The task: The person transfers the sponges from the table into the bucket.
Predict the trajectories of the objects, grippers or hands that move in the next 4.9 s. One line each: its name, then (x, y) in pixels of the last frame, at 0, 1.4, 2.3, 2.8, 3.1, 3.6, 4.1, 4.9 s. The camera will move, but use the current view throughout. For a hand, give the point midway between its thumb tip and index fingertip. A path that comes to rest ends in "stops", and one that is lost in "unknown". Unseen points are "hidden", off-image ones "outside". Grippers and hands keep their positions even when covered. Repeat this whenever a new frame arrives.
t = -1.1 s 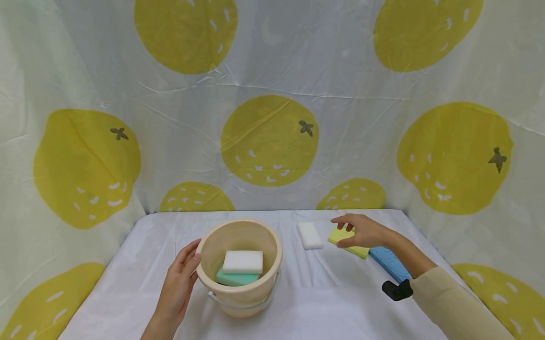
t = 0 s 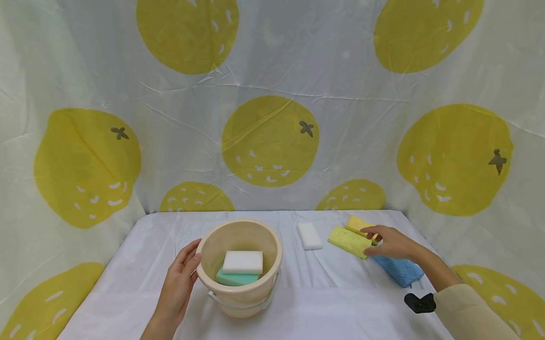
blue sponge: (397, 265) hidden (397, 263) (399, 257) (397, 250) (387, 241) (381, 233) (361, 225)

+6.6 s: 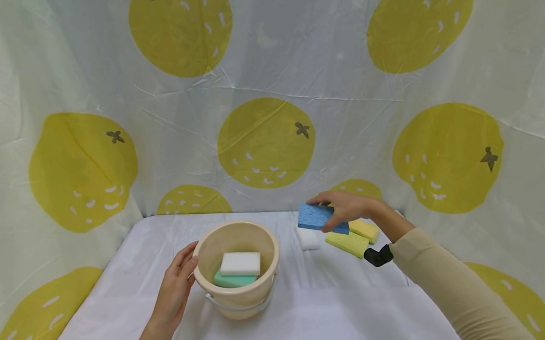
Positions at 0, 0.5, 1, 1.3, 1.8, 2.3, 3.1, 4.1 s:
blue sponge: (324, 219) (318, 219) (313, 219) (309, 219) (303, 218) (293, 218) (265, 226) (247, 232)
right hand: (319, 217) (314, 217) (308, 217) (305, 217) (298, 217) (287, 218) (260, 227) (243, 232)

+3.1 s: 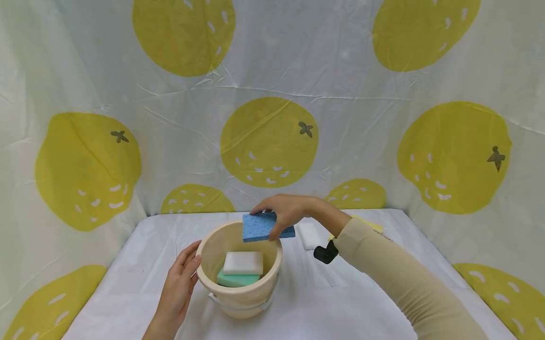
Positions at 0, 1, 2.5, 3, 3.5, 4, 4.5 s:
blue sponge: (268, 227) (251, 232) (238, 238) (238, 271) stops
right hand: (264, 227) (246, 233) (234, 239) (239, 237) (252, 232) (269, 226) (284, 222)

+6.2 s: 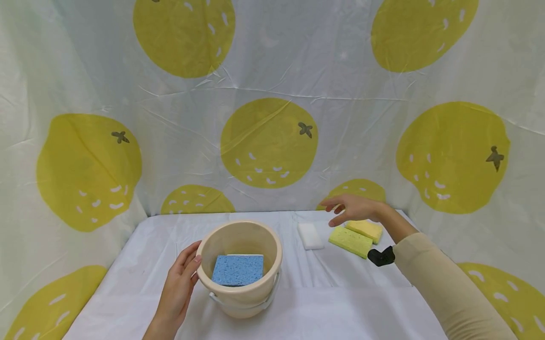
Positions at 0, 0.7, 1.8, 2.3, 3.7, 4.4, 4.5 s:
right hand: (331, 215) (342, 216) (357, 213) (363, 216) (366, 226) (368, 219) (368, 218)

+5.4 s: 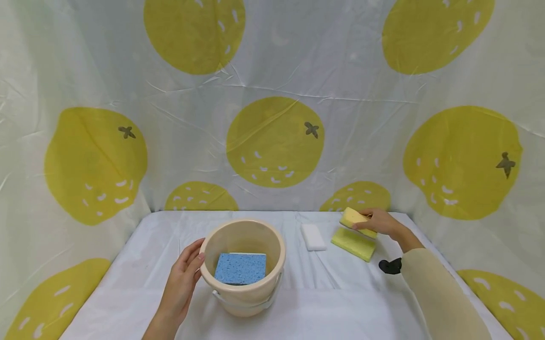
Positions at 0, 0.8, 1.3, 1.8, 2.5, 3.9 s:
wavy golden-yellow sponge: (359, 223) (348, 220) (338, 217) (331, 215) (311, 210) (254, 225)
right hand: (362, 219) (350, 218) (338, 217) (330, 214) (310, 211) (252, 227)

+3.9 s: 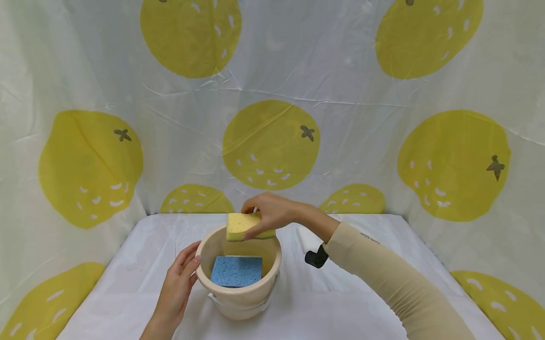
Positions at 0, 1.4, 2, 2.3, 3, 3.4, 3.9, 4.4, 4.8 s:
wavy golden-yellow sponge: (250, 227) (248, 257) stops
right hand: (248, 229) (254, 220) (283, 213) (297, 213) (330, 217) (342, 225) (349, 234) (356, 242) (355, 246)

